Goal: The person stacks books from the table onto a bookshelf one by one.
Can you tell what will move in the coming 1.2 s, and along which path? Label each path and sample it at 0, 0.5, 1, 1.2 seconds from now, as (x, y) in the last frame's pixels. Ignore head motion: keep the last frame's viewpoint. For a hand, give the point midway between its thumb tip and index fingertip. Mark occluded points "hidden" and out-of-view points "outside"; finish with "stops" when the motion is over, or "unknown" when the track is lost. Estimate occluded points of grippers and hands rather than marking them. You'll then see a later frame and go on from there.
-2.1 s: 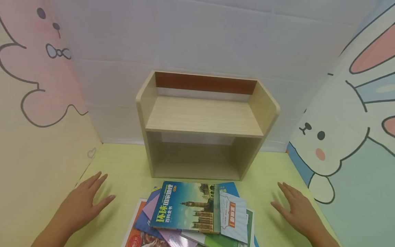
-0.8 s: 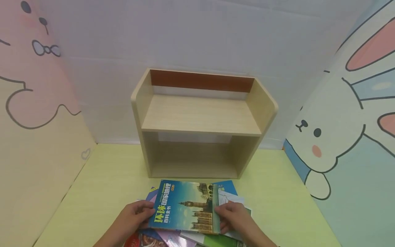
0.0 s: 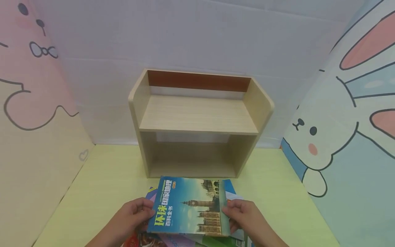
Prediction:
blue book with Big Ben cover: (189, 204) (193, 193) (193, 191) (195, 184)
left hand: (155, 209) (153, 200) (153, 197) (155, 192)
right hand: (221, 210) (227, 198) (228, 196) (230, 191)

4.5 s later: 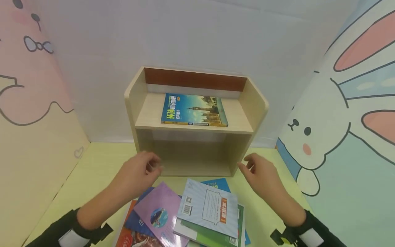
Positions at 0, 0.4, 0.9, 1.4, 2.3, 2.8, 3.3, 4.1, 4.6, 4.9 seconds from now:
pale blue book with orange label: (209, 207) (209, 207) (209, 207) (203, 205) (193, 185) (191, 164) (191, 154) (189, 157) stops

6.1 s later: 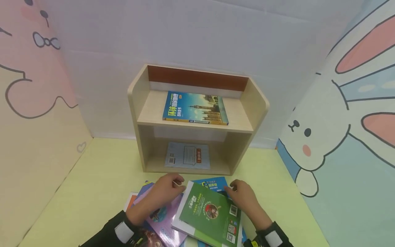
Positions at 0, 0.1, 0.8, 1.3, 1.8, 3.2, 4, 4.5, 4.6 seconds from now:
dark green book: (210, 214) (210, 214) (214, 214) (215, 213) (200, 204) (193, 155) (191, 145) (190, 148) (189, 148)
left hand: (183, 184) (186, 190) (191, 202) (188, 204) (172, 199) (167, 154) (168, 143) (168, 145) (168, 146)
right hand: (227, 186) (232, 191) (235, 217) (238, 209) (228, 198) (217, 155) (213, 145) (210, 146) (209, 147)

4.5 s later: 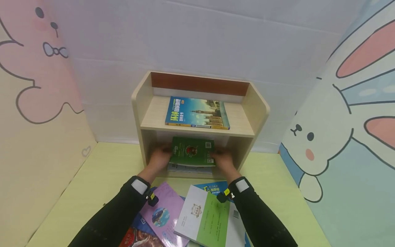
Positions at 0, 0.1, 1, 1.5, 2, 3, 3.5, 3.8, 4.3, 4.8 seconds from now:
dark green book: (193, 152) (192, 152) (192, 157) (193, 157) (192, 158) (191, 168) stops
white book with green stripe: (211, 220) (211, 220) (211, 220) (211, 220) (211, 220) (211, 220) (214, 220) (213, 220) (205, 213) (197, 186)
left hand: (170, 149) (170, 150) (170, 158) (170, 161) (169, 162) (176, 207) (183, 215) (182, 217) (171, 213) (163, 188)
right hand: (212, 150) (212, 151) (208, 157) (208, 159) (207, 159) (249, 215) unknown

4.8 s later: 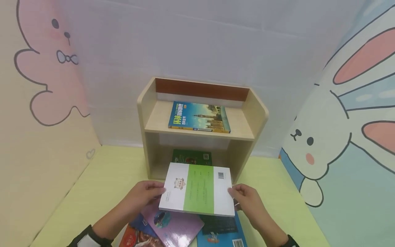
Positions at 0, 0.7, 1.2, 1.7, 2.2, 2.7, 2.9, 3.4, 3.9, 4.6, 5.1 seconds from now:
white book with green stripe: (199, 188) (196, 166) (196, 157) (196, 153) (195, 153) (194, 158) (194, 159) stops
left hand: (165, 189) (166, 168) (166, 159) (167, 153) (167, 152) (168, 158) (168, 158) (167, 161) (167, 162) (157, 187) (151, 209)
right hand: (228, 190) (226, 169) (225, 159) (223, 153) (221, 154) (218, 159) (217, 160) (217, 162) (216, 163) (217, 196) (203, 230)

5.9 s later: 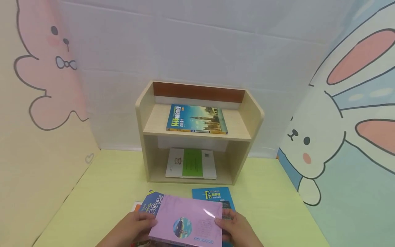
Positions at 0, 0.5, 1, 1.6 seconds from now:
pink book: (188, 221) (193, 199) (194, 168) hidden
left hand: (156, 221) (160, 201) (160, 171) unknown
right hand: (214, 217) (221, 191) (224, 166) unknown

